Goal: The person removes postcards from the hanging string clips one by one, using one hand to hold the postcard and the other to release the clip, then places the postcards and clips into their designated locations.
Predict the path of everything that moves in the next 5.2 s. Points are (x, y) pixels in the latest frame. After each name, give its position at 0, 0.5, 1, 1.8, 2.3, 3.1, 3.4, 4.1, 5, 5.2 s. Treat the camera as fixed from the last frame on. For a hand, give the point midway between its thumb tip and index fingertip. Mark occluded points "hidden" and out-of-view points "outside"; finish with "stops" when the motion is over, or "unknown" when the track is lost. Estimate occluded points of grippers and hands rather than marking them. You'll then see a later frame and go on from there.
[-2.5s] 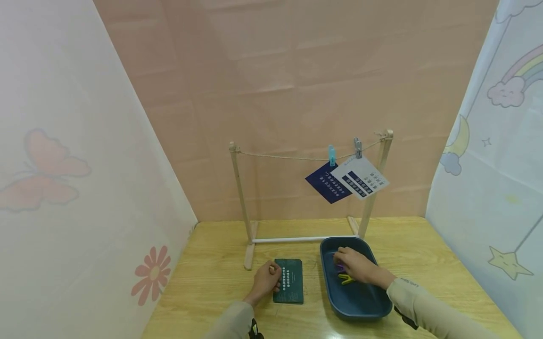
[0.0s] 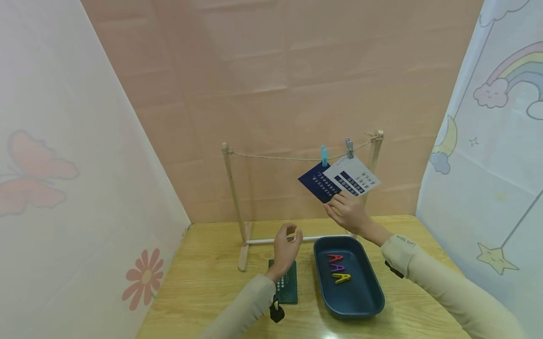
left hand: (304, 230) (305, 228) (309, 223) (314, 211) (315, 204) (322, 205) stops
right hand: (331, 208) (332, 188) (331, 162) (327, 149) (328, 148) (329, 149) (332, 151) (336, 151) (339, 145) (340, 145)

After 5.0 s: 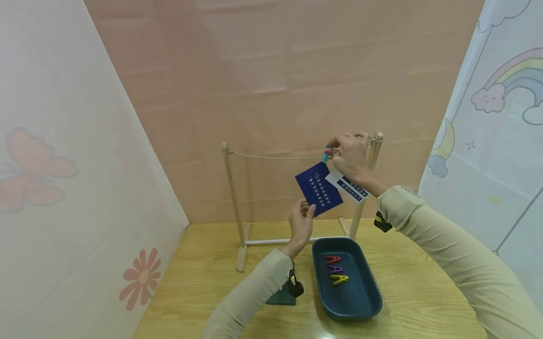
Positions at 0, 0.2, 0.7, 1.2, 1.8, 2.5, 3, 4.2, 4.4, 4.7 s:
dark blue postcard: (319, 189) (318, 189) (318, 189) (317, 189) (315, 191) (313, 194) (312, 198) (300, 203) (299, 205) (296, 205)
light blue clothespin: (326, 156) (326, 156) (327, 154) (327, 154) (325, 158) (324, 165) (321, 177) (317, 199) (316, 202) (316, 204)
left hand: (319, 205) (319, 205) (318, 204) (317, 205) (316, 206) (313, 209) (313, 213) (299, 218) stops
right hand: (339, 147) (339, 146) (340, 145) (340, 146) (340, 153) (338, 162) (329, 176) (314, 201) stops

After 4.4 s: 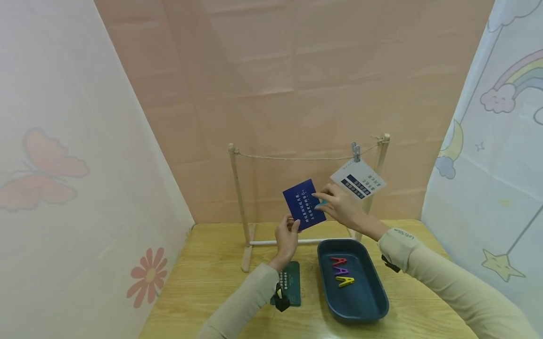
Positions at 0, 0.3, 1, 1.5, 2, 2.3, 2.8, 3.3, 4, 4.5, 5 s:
dark blue postcard: (305, 205) (302, 206) (298, 210) (298, 214) (298, 217) (297, 219) (297, 227) (294, 233) (293, 241) (286, 249) (284, 258)
light blue clothespin: (322, 202) (321, 205) (322, 209) (324, 215) (326, 223) (326, 228) (330, 237) (331, 242) (334, 249) (337, 255) (338, 266)
left hand: (304, 220) (301, 221) (296, 223) (294, 229) (294, 231) (294, 233) (293, 240) (290, 246) (287, 255) (280, 263) (277, 270)
right hand: (320, 203) (321, 204) (322, 208) (323, 215) (324, 224) (326, 229) (332, 239) (333, 244) (337, 249) (342, 259) (343, 270)

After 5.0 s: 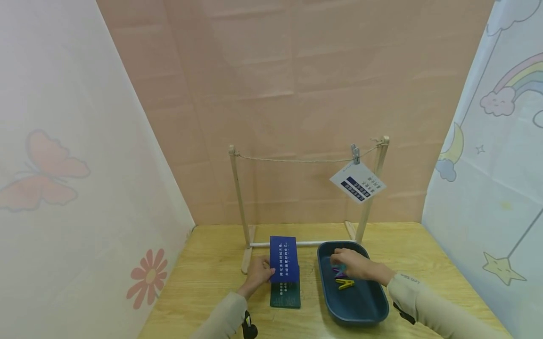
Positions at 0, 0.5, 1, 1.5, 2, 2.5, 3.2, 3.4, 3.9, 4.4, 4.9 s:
dark blue postcard: (284, 260) (285, 269) (285, 279) (286, 283) stops
light blue clothespin: (339, 268) (342, 278) (343, 282) (347, 287) (347, 293) stops
left hand: (277, 271) (277, 283) (276, 292) (278, 293) (277, 294) (276, 294) (273, 281) (274, 278) (281, 266) (287, 260) (295, 252)
right hand: (343, 272) (346, 280) (347, 287) (353, 292) (356, 296) (355, 297) (352, 295) (350, 288) (343, 263) (346, 243) (339, 226)

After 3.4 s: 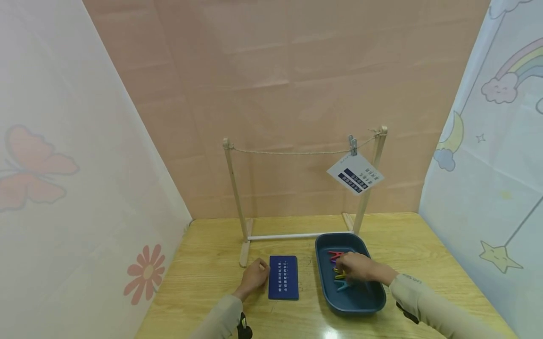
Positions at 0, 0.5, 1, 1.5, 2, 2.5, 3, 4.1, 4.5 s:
left hand: (272, 272) (279, 260) (285, 253) (293, 246) (298, 244) (304, 240) (308, 235) (309, 239) (317, 235)
right hand: (348, 280) (341, 255) (343, 236) (337, 220) (342, 191) (338, 176) (340, 151) (354, 128) (354, 134)

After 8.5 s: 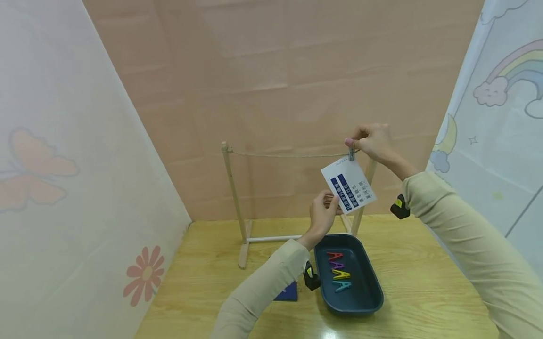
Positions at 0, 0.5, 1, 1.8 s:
white postcard with navy stripes: (349, 185) (347, 185) (344, 186) (335, 186)
left hand: (345, 198) (343, 198) (340, 200) (332, 198)

